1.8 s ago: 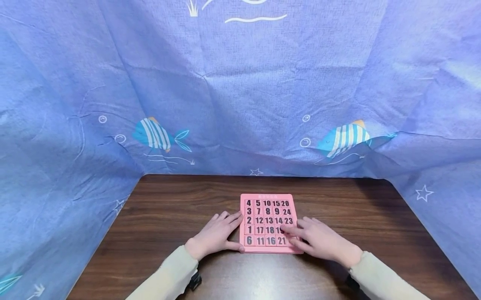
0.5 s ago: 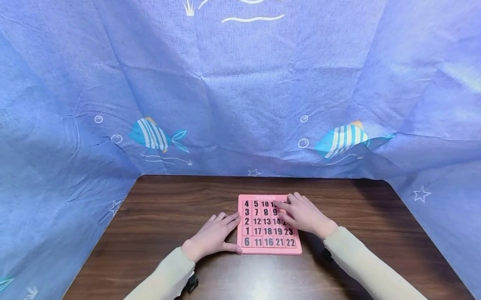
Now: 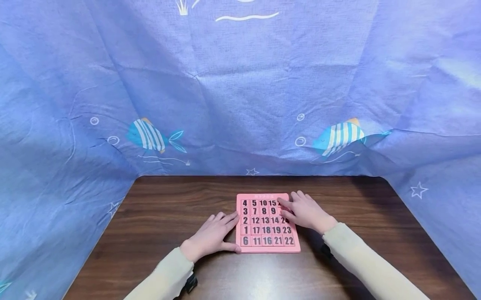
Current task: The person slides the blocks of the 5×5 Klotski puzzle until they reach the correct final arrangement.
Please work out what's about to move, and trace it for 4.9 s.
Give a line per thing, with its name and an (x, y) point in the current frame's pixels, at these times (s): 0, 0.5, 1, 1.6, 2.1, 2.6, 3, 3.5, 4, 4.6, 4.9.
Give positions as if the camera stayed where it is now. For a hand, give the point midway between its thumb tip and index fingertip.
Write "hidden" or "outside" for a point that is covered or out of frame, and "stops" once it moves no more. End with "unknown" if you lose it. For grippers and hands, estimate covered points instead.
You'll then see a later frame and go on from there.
right hand: (280, 209) (274, 213) (259, 211) (266, 210) (248, 212) (258, 211) (249, 220) (249, 214) (245, 224) (249, 219) (250, 226)

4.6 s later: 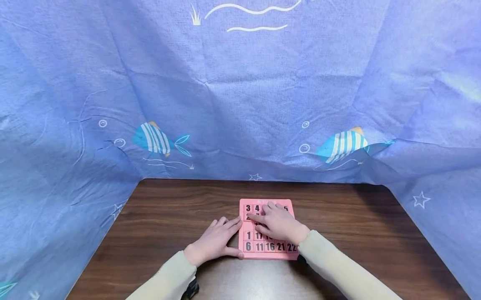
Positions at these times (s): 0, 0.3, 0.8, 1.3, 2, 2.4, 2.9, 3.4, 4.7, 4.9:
pink number tile 1: (249, 236) (249, 236) (249, 235) (248, 227) stops
pink number tile 6: (248, 247) (248, 247) (249, 246) (248, 237) stops
pink number tile 11: (259, 247) (259, 247) (259, 247) (259, 247) (259, 247) (260, 247) (249, 247) stops
pink number tile 16: (270, 247) (270, 247) hidden hidden hidden (271, 247) (260, 247) stops
pink number tile 21: (281, 247) (281, 247) hidden hidden hidden (281, 247) (270, 247) stops
right hand: (252, 224) (254, 230) (255, 255) (255, 244) (258, 247) (282, 256) (272, 259) (290, 243) (291, 238) (292, 242)

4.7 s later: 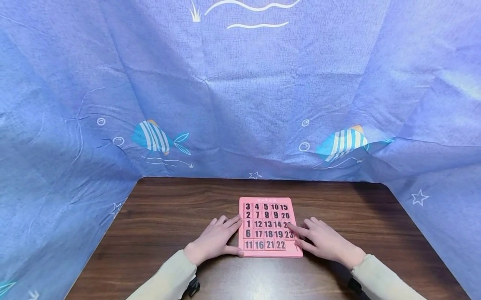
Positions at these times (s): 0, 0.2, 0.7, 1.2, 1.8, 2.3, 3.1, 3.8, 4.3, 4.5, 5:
pink number tile 23: (289, 235) (290, 238) (291, 245) stops
pink number tile 24: (287, 225) (288, 228) (288, 234) stops
right hand: (291, 236) (292, 240) (292, 246) (289, 217) (290, 223) (282, 217) (283, 216) (276, 215) (263, 215) stops

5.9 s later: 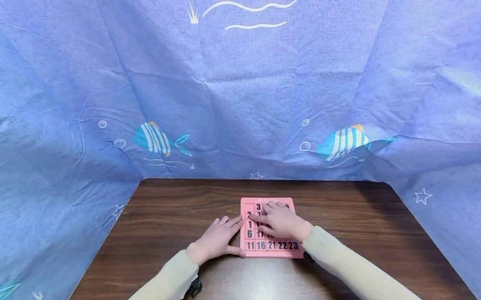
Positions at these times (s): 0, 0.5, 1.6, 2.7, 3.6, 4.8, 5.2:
pink number tile 6: (250, 234) (250, 234) (250, 232) (250, 224) stops
pink number tile 11: (250, 246) (250, 246) (250, 246) (250, 234) stops
pink number tile 16: (261, 246) (261, 246) (261, 246) (261, 246) (254, 245) stops
pink number tile 21: (272, 245) (272, 245) hidden hidden (264, 245) stops
pink number tile 22: (283, 246) (283, 246) hidden hidden (274, 245) stops
right hand: (254, 224) (252, 220) (254, 239) (257, 245) (278, 256) (289, 238) (294, 230)

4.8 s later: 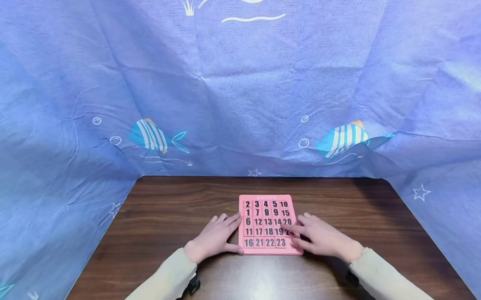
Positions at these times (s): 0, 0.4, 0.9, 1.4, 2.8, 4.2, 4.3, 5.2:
pink number tile 20: (287, 222) (288, 227) (289, 232) stops
pink number tile 24: (289, 232) (291, 237) (291, 243) (291, 243) (291, 243) (291, 243) (291, 243) hidden
right hand: (287, 236) (292, 228) (292, 222) (289, 217) (260, 212) (255, 227) (254, 224) (255, 233)

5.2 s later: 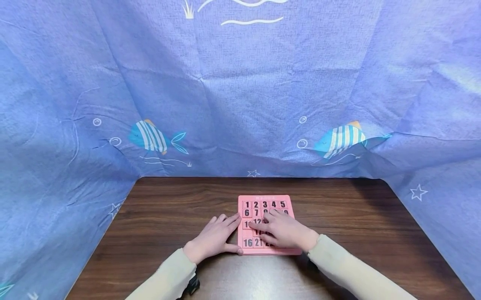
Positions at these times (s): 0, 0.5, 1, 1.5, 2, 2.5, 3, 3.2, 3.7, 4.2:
pink number tile 16: (248, 243) (247, 243) (248, 240) (247, 232) stops
pink number tile 21: (259, 242) hidden hidden hidden (258, 242) (248, 242) stops
pink number tile 22: (268, 243) (268, 243) (268, 243) (268, 243) (268, 243) (268, 243) (269, 242) (269, 242) (258, 243) (259, 242)
right hand: (255, 233) (253, 249) (251, 248) (252, 241) (265, 252) (256, 254) (274, 251) (277, 253) (266, 254) (286, 257)

